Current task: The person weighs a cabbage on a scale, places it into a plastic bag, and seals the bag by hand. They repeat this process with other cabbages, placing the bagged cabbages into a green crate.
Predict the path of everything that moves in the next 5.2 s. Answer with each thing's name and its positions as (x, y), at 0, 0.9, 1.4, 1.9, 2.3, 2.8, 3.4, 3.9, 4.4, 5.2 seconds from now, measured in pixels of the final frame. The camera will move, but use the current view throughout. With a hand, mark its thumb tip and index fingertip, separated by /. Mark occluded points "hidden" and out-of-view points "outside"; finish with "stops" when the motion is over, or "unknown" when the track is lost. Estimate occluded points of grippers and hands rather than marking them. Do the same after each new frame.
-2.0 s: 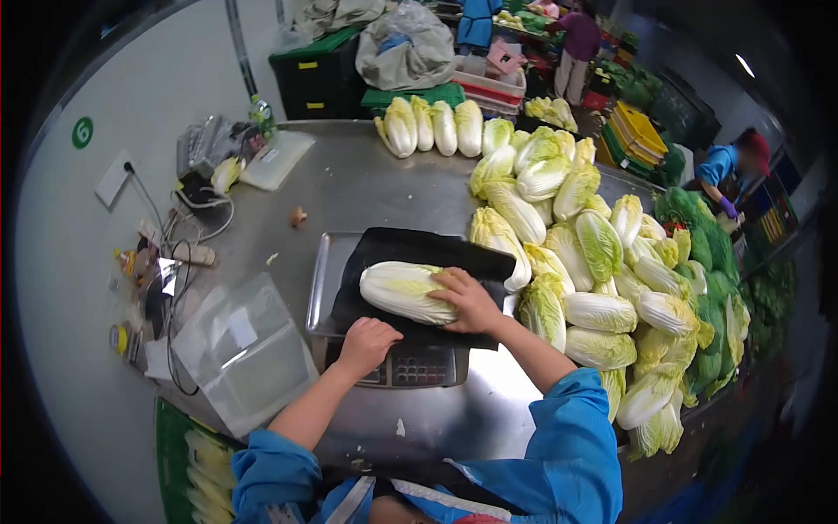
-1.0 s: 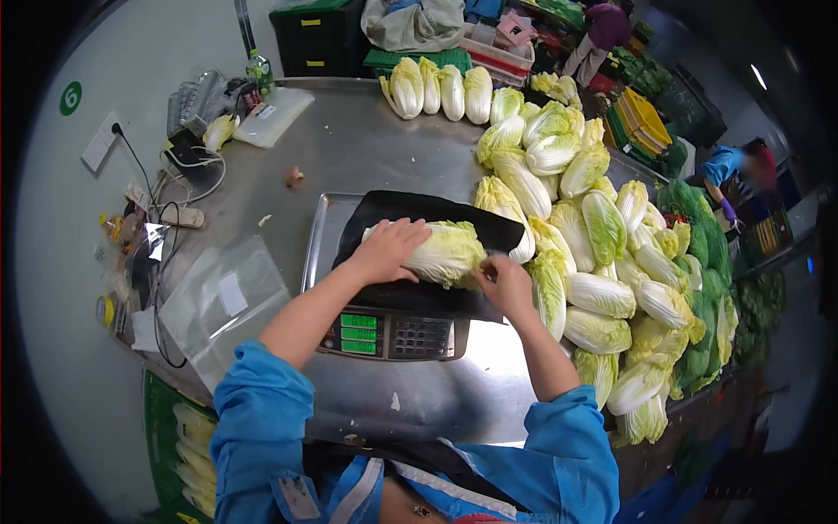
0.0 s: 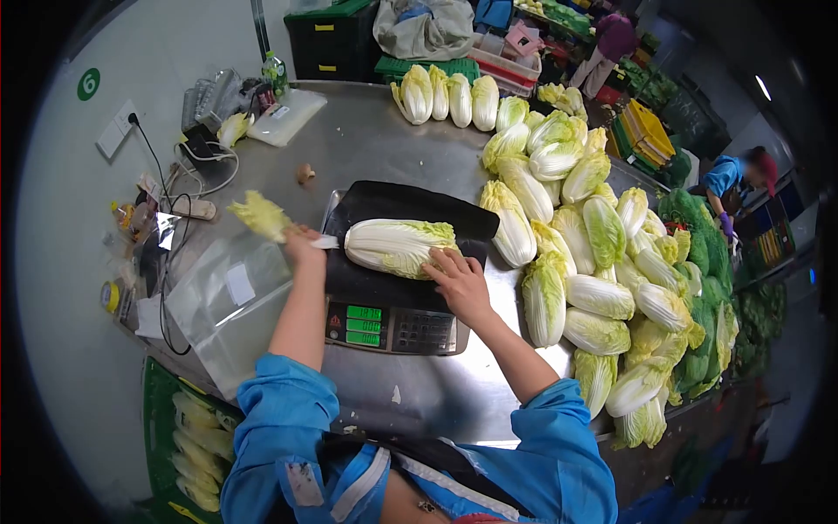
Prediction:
pale napa cabbage: (399, 248) (406, 242) (392, 256) (439, 434) (374, 443) (315, 420) (282, 408) (314, 384) (327, 434) (331, 437)
black plastic sheet: (412, 212) (412, 212) (364, 285) (397, 424) (351, 427) (323, 447) (341, 392) (375, 339) (419, 252) (419, 252)
torn cabbage leaf: (266, 217) (710, 317) hidden hidden hidden hidden hidden hidden hidden hidden
clear plastic bag: (233, 307) (233, 307) (233, 307) (230, 320) (260, 359) (290, 386) (279, 419) (308, 395) (319, 450) (330, 450)
left hand: (281, 227)/(292, 225) (406, 404)/(406, 407) (363, 295)/(374, 296) (281, 342)/(279, 339) (289, 368)/(290, 365) (264, 394)/(281, 393) (239, 401)/(249, 410) (253, 403)/(263, 408) (315, 494)/(321, 490) (291, 491)/(277, 471)
right hand: (441, 290)/(429, 266) (686, 320)/(688, 317) (374, 237)/(376, 218) (423, 459)/(448, 412) (369, 475)/(394, 443) (328, 400)/(342, 388) (328, 405)/(335, 403) (378, 518)/(374, 522) (350, 468)/(348, 461) (450, 517)/(450, 508)

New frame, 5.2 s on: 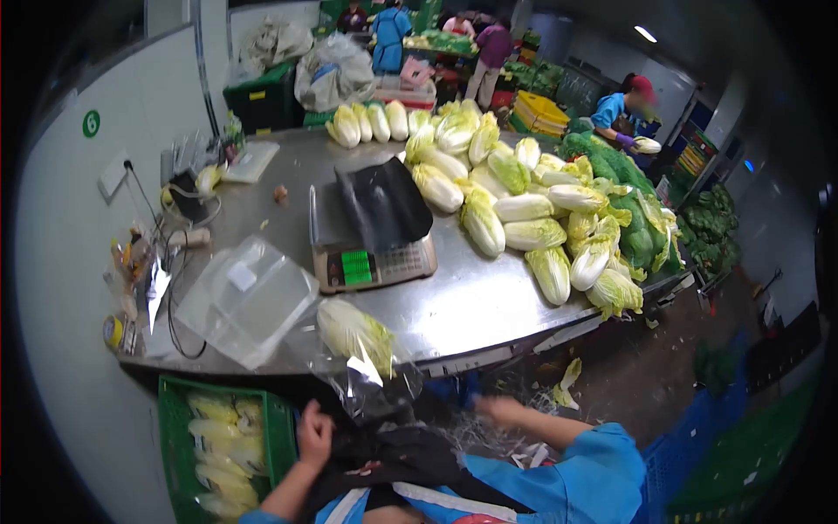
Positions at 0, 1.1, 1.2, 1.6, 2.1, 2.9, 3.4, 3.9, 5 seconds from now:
pale napa cabbage: (356, 335) (355, 330) (353, 333) (349, 316) (266, 373) (254, 479) (241, 468) hidden hidden
black plastic sheet: (384, 204) (384, 204) (384, 204) (384, 204) (384, 204) (384, 204) (384, 204) (384, 204) (425, 208)
clear plastic bag: (359, 351) (355, 330) (347, 334) (347, 316) (261, 378) (251, 480) (241, 468) hidden hidden
greenish napa cabbage: (534, 234) (534, 234) (534, 234) (534, 234) (534, 234) (534, 234) (534, 234) (534, 234) (396, 202)
left hand: (333, 422)/(315, 399) (317, 353)/(330, 363) (323, 358)/(329, 366) (329, 333)/(316, 316) (252, 390)/(260, 376) (245, 469)/(231, 490) (253, 472)/(230, 485) (342, 225)/(347, 207) (404, 221)/(400, 217)
right hand: (493, 415)/(489, 406) (398, 325)/(400, 335) (392, 329)/(397, 339) (393, 316)/(398, 301) (287, 374)/(269, 344) (287, 405)/(281, 396) (337, 376)/(337, 368) (489, 253)/(504, 235) (373, 215)/(362, 188)

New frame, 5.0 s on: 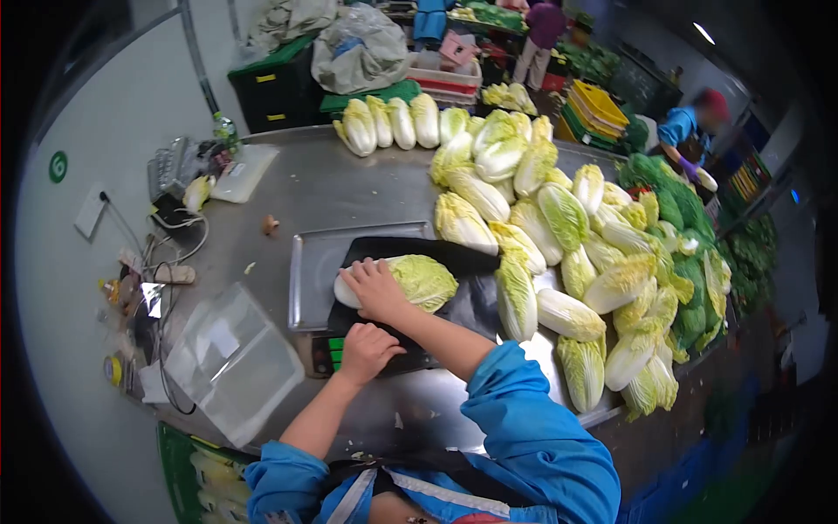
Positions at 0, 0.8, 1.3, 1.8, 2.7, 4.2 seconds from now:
black plastic sheet: (439, 301) (430, 302) (423, 436) (347, 469) (287, 416) (304, 336)
greenish napa cabbage: (399, 284) (391, 286) (442, 425) (353, 458) (246, 404) (318, 457)
clear plastic bag: (236, 359) (236, 359) (236, 364) (273, 397) (260, 393) (319, 466)
left hand: (398, 350)/(393, 347) (376, 365)/(372, 354) (284, 390)/(281, 387) (290, 422)/(293, 419) (218, 416)/(237, 427) (314, 505)/(307, 495)
right hand: (364, 312)/(348, 275) (404, 221)/(406, 214) (431, 449)/(441, 404) (360, 486)/(373, 465) (290, 446)/(275, 421) (429, 497)/(415, 485)

